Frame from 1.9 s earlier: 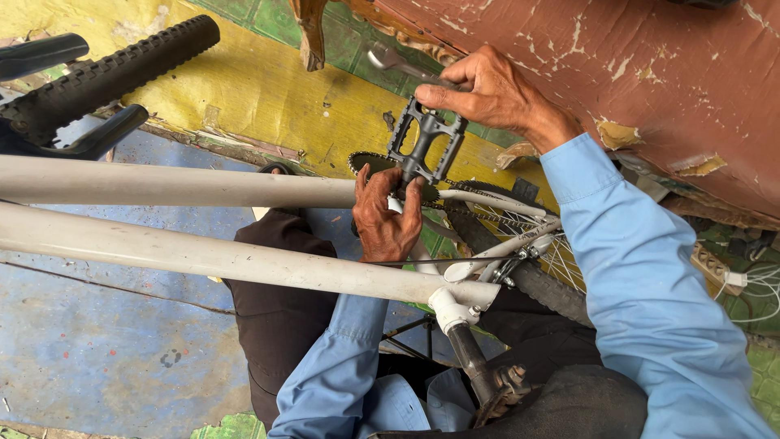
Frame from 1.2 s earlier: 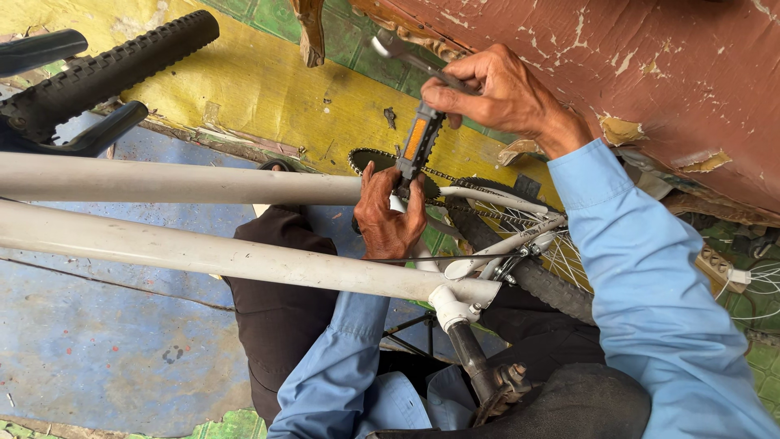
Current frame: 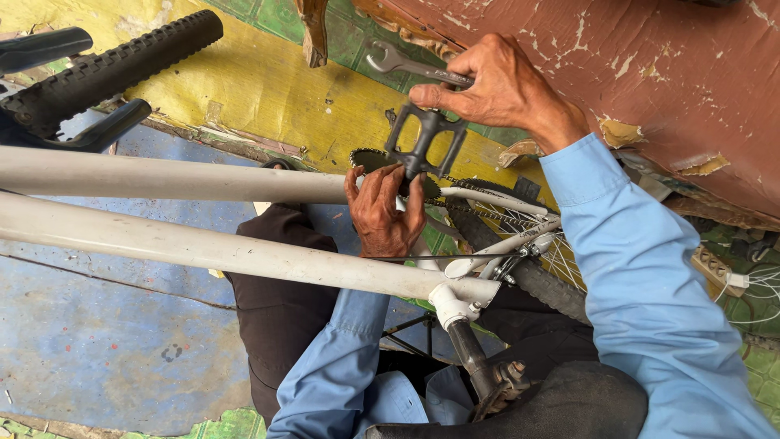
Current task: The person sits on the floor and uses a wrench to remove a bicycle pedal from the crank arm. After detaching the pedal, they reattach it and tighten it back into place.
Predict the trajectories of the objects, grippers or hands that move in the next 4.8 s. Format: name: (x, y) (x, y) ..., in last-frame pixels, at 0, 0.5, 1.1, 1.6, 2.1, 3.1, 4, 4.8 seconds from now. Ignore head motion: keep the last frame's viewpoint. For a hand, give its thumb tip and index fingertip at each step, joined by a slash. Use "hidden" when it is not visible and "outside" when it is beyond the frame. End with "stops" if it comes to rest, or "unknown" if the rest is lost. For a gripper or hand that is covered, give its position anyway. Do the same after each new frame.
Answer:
steel open-end wrench: (444, 74) (445, 69) (440, 57) (444, 64) (448, 60) (454, 64) stops
right hand: (421, 103)/(475, 104) (430, 92)/(429, 81) (415, 85)/(443, 97) (432, 88)/(461, 105) (432, 96)/(463, 101) (441, 88)/(449, 103) (427, 85)/(461, 98) (440, 94)/(433, 87)

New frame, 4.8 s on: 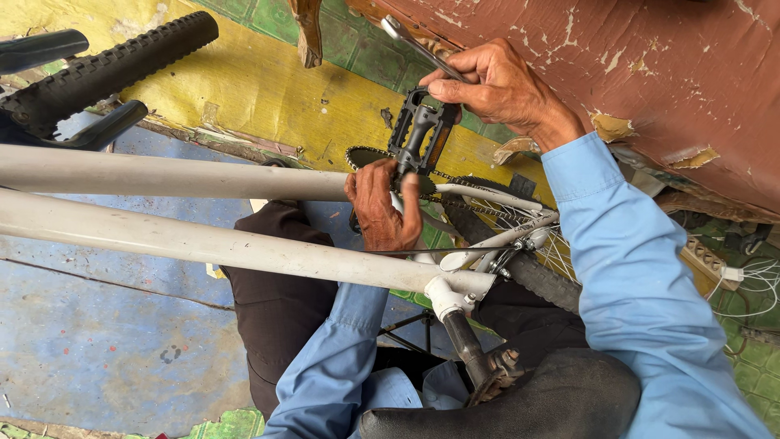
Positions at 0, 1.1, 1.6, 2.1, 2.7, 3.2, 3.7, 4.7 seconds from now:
steel open-end wrench: (444, 66) (441, 62) (444, 62) (440, 61) (501, 178) (462, 207) (445, 206) (309, 153)
left hand: (410, 175)/(398, 164) (411, 171)/(396, 166) (414, 174)/(397, 166) (407, 171)/(400, 166) (392, 176)/(398, 179) (390, 176)/(398, 179) (387, 176)/(392, 189) (378, 176)/(389, 178)
right hand: (433, 93)/(426, 86) (435, 99)/(428, 89) (430, 100)/(439, 97) (416, 90)/(455, 100) (494, 185)/(497, 187) (464, 221)/(462, 202) (469, 225)/(455, 187) (305, 160)/(312, 144)

